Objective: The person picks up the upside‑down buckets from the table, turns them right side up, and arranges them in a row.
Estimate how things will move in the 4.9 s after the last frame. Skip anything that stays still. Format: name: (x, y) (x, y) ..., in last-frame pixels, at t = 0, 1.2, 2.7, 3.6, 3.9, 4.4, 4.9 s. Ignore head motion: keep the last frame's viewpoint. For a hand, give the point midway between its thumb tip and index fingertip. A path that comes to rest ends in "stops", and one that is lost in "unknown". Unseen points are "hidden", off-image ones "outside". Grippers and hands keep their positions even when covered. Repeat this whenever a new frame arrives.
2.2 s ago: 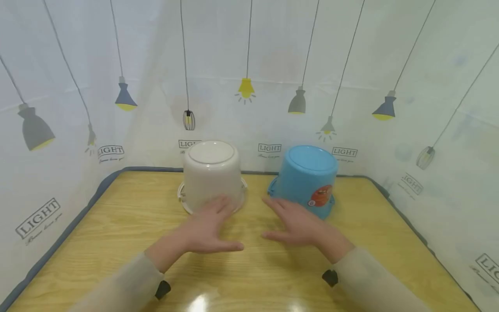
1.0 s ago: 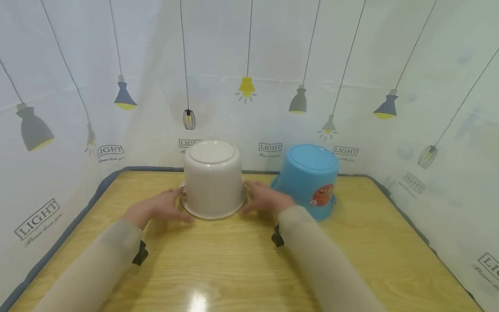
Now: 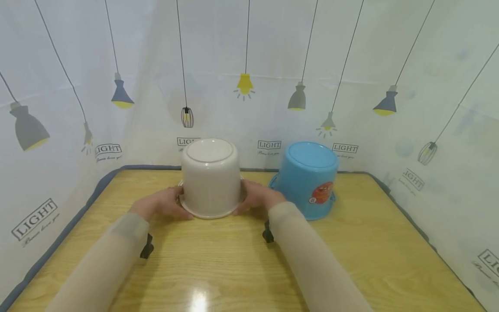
white plastic bucket: (211, 178) (208, 172) (207, 157) (208, 154) (209, 156) (209, 162) (209, 168)
left hand: (194, 199) (186, 192) (180, 183) (178, 176) (178, 173) (177, 168) (175, 167)
right hand: (235, 193) (237, 188) (244, 177) (248, 172) (248, 171) (249, 166) (250, 165)

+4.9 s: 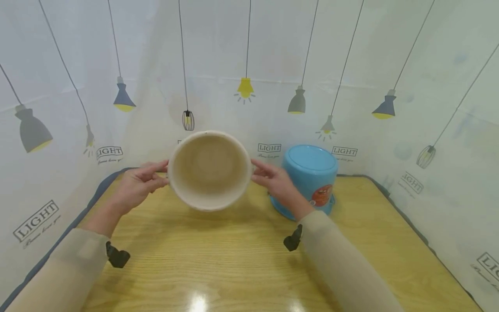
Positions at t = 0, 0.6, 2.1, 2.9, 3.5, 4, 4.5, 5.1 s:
left hand: (176, 170) (176, 160) (172, 153) (170, 153) (169, 153) (160, 154) (194, 165) (263, 205)
right hand: (251, 167) (251, 160) (242, 153) (240, 149) (240, 149) (250, 153) (256, 171) (285, 203)

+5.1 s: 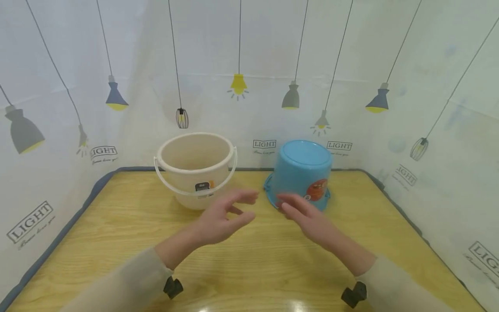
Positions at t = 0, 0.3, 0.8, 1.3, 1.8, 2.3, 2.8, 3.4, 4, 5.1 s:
blue plastic bucket: (301, 175) (301, 175) (301, 175) (301, 175) (300, 179) (300, 180) (300, 181) (300, 182) (299, 176) (301, 160)
left hand: (257, 201) (268, 207) (269, 199) (272, 194) (272, 193) (274, 194) (273, 198) (274, 200) (277, 197) (278, 180)
right hand: (279, 198) (302, 209) (328, 206) (322, 198) (319, 198) (317, 199) (316, 199) (316, 200) (320, 193) (327, 180)

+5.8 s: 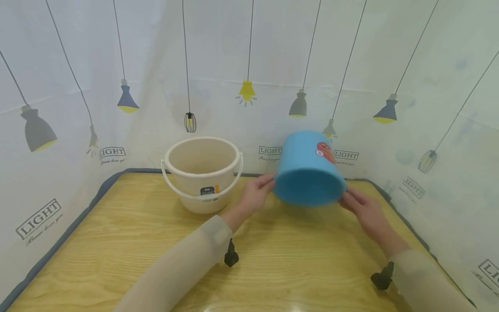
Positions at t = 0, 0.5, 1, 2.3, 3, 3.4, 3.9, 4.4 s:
blue plastic bucket: (309, 170) (310, 173) (310, 175) (311, 171) (311, 171) (311, 170) (308, 174) (304, 179)
left hand: (276, 177) (275, 175) (275, 173) (275, 164) (273, 159) (273, 155) stops
right hand: (336, 186) (336, 183) (338, 181) (343, 171) (342, 166) (342, 162) (337, 159) (334, 159)

